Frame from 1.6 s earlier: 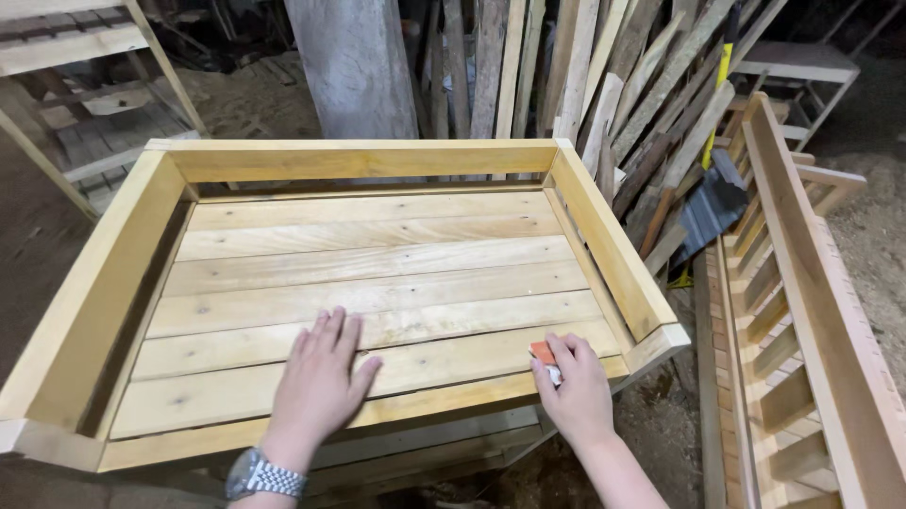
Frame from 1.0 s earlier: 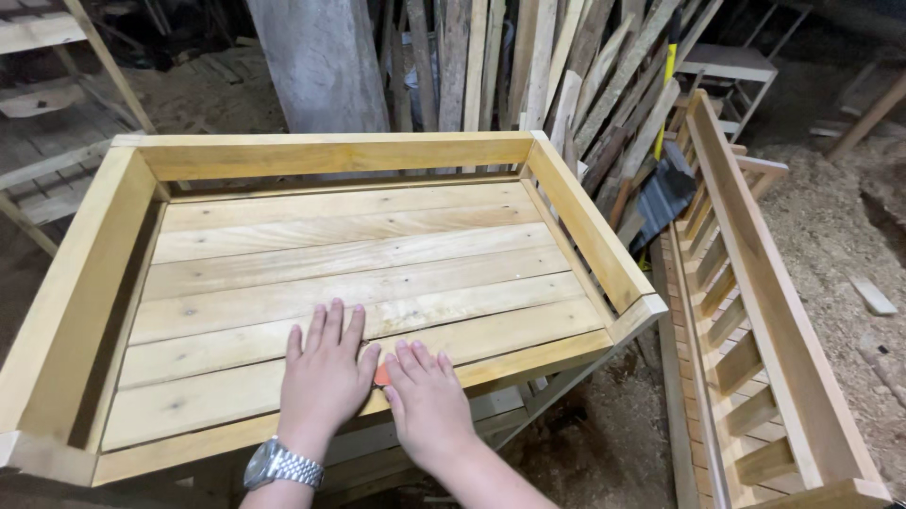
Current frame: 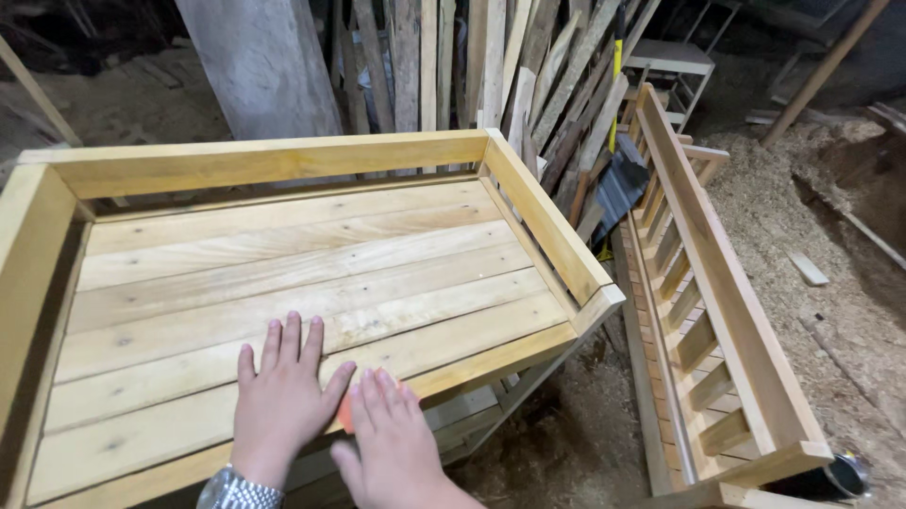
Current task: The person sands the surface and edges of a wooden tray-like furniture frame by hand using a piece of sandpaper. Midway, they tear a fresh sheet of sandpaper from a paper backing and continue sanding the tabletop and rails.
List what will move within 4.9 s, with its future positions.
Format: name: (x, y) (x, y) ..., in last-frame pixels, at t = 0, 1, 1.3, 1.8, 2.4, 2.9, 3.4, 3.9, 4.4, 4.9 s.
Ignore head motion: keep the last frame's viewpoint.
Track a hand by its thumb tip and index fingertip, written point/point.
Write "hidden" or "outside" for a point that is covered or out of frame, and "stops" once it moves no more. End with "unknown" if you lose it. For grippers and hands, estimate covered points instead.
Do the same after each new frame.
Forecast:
folded orange and white sandpaper: (351, 407) (422, 393) (528, 350) (530, 358) (468, 392) (532, 345) (454, 295) (434, 245) (455, 223) (473, 216)
left hand: (351, 363)/(313, 313) (364, 436)/(369, 341) (367, 435)/(368, 343) (366, 434)/(368, 341) (375, 431)/(372, 351) (365, 433)/(387, 350) (338, 361)/(351, 282) (317, 285)/(330, 213) (321, 266)/(334, 199) (323, 273)/(337, 205)
right hand: (356, 427)/(370, 379) (439, 391)/(433, 388) (548, 356)/(535, 339) (550, 362)/(536, 347) (495, 393)/(477, 381) (549, 363)/(543, 332) (466, 291)/(459, 282) (451, 244)/(444, 234) (469, 226)/(463, 204) (486, 224)/(480, 197)

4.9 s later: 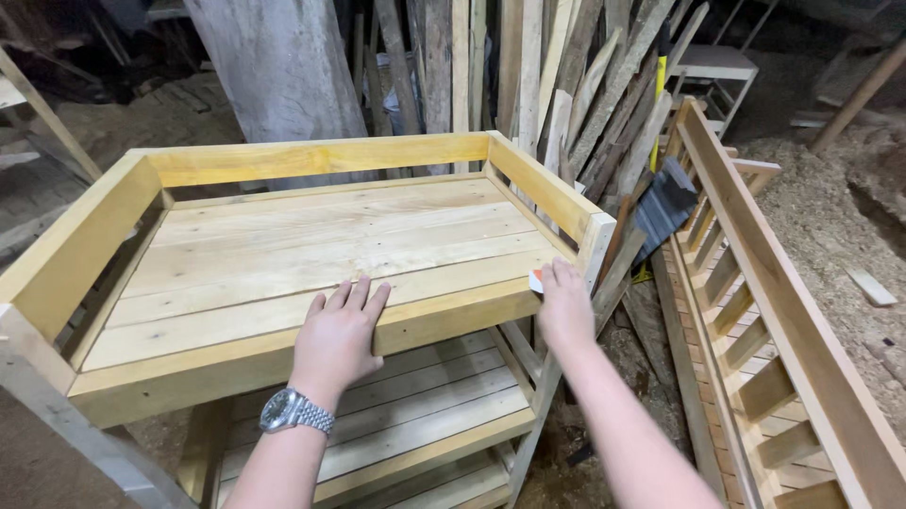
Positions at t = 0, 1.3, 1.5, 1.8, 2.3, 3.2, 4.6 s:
folded orange and white sandpaper: (538, 280) (448, 307) (460, 306) (465, 293) (449, 299) (529, 275) (552, 268)
left hand: (375, 361)/(388, 282) (378, 359)/(389, 274) (382, 360)/(393, 275) (378, 357)/(389, 271) (381, 362)/(390, 275) (384, 359)/(391, 275) (426, 339)/(391, 272)
right hand: (553, 288)/(545, 258) (470, 313)/(457, 300) (487, 315)/(465, 307) (473, 307)/(464, 299) (469, 310)/(461, 299) (540, 281)/(522, 276) (563, 273)/(546, 265)

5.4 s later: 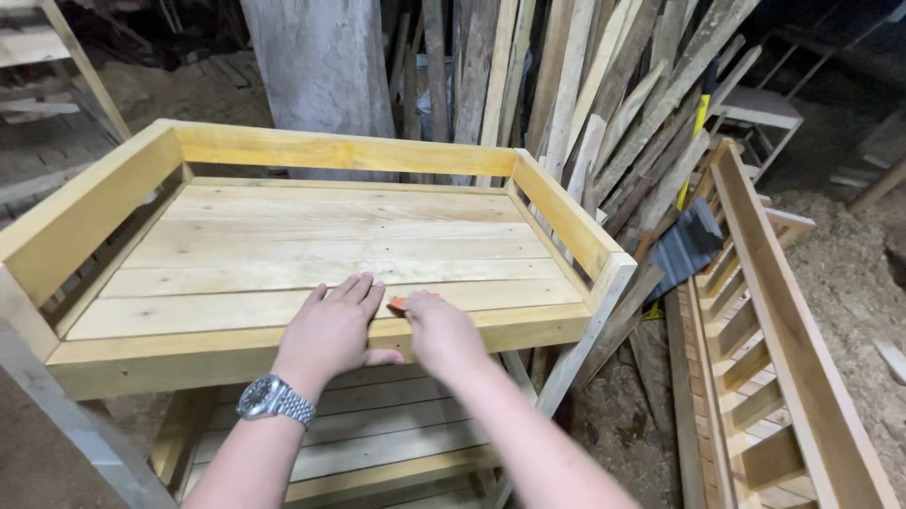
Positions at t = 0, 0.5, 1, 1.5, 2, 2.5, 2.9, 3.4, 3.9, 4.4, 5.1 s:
folded orange and white sandpaper: (396, 305) (398, 299) (424, 302) (398, 298) (451, 277) (476, 273) (532, 270) (530, 270) (511, 269) (470, 271) (532, 274)
left hand: (401, 363)/(376, 277) (400, 362)/(372, 277) (398, 363)/(375, 277) (399, 363)/(373, 276) (383, 366)/(379, 270) (383, 366)/(379, 271) (385, 369)/(378, 274) (386, 369)/(384, 275) (395, 307)/(365, 266) (392, 308)/(362, 268) (389, 314)/(369, 272)
right hand: (419, 317)/(409, 313) (417, 314)/(408, 312) (440, 313)/(435, 307) (420, 310)/(411, 305) (463, 282)/(457, 286) (484, 270)/(475, 269) (538, 269)/(530, 266) (537, 275)/(526, 270) (520, 271)/(509, 270) (484, 282)/(470, 272) (539, 278)/(532, 273)

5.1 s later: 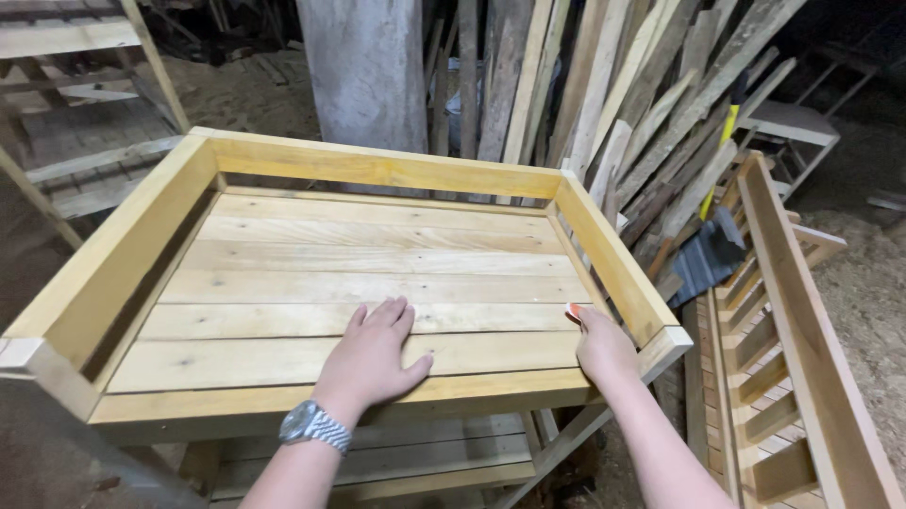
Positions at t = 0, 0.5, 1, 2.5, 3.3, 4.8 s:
folded orange and white sandpaper: (573, 312) (505, 310) (497, 309) (501, 314) (502, 313) (439, 304)
left hand: (426, 357)/(404, 308) (314, 320)/(300, 286) (380, 340)/(337, 288) (437, 412)/(443, 390) (375, 349)/(379, 325) (324, 331)/(299, 290)
right hand: (582, 318)/(573, 311) (519, 324)/(506, 309) (509, 317)/(505, 308) (511, 328)/(507, 311) (513, 319)/(510, 310) (440, 307)/(441, 305)

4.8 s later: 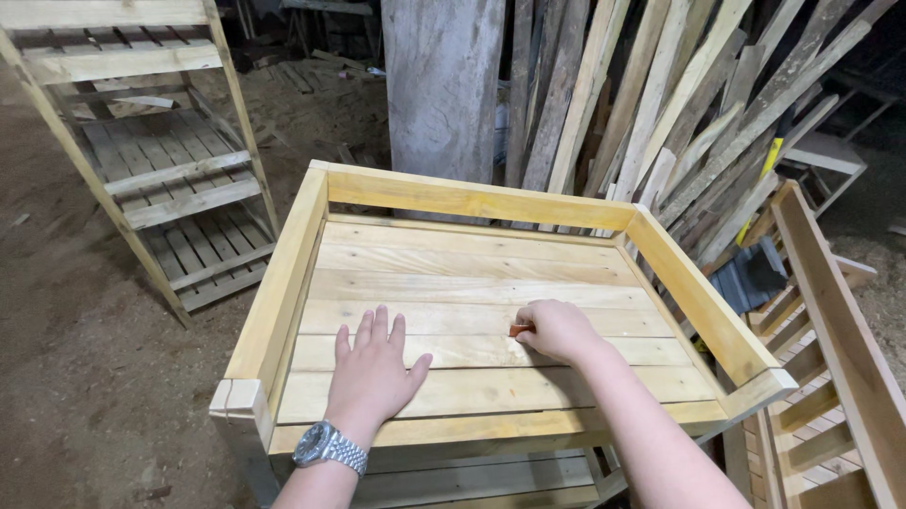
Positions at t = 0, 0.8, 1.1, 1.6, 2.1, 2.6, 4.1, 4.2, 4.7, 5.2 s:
folded orange and white sandpaper: (520, 331) (490, 322) (504, 330) (509, 321) (471, 289) (506, 337) (483, 351) (469, 356) (450, 361) (435, 395)
left hand: (426, 356)/(395, 315) (427, 356)/(396, 314) (427, 356)/(397, 314) (426, 355)/(397, 313) (426, 355)/(397, 312) (445, 366)/(420, 320) (441, 352)/(426, 321) (440, 356)/(422, 317) (435, 354)/(415, 309) (426, 348)/(418, 313)
right hand: (521, 334)/(520, 331) (495, 323)/(495, 324) (509, 329)/(509, 332) (511, 317)/(509, 321) (477, 296)/(467, 290) (510, 343)/(504, 335) (497, 369)/(492, 355) (486, 367)/(480, 352) (464, 379)/(465, 360) (447, 417)/(459, 387)

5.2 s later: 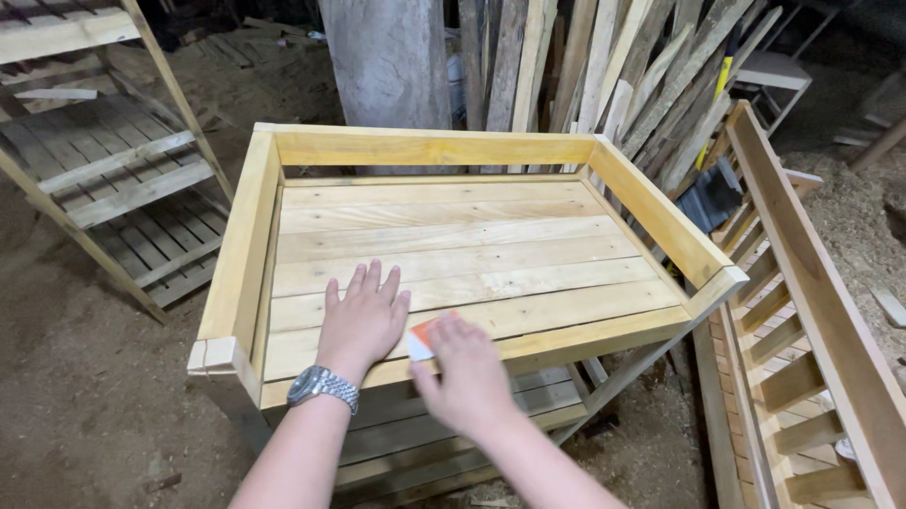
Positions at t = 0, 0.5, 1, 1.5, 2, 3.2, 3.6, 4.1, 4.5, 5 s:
folded orange and white sandpaper: (422, 339) (446, 323) (530, 314) (542, 339) (573, 340) (589, 326) (489, 343) (505, 348) (544, 325) (490, 367)
left hand: (407, 298)/(394, 267) (410, 295)/(395, 268) (411, 294)/(397, 269) (409, 292)/(396, 269) (443, 336)/(432, 284) (415, 390)/(422, 309) (412, 385)/(419, 303) (418, 389)/(425, 304) (483, 358)/(479, 333) (491, 366)/(498, 355)
right hand: (435, 357)/(443, 329) (444, 340)/(463, 315) (529, 337)/(540, 309) (555, 367)/(553, 322) (592, 351)/(578, 327) (607, 335)/(591, 315) (526, 353)/(511, 329) (542, 356)/(524, 337) (561, 335)/(544, 318) (518, 343)/(510, 351)

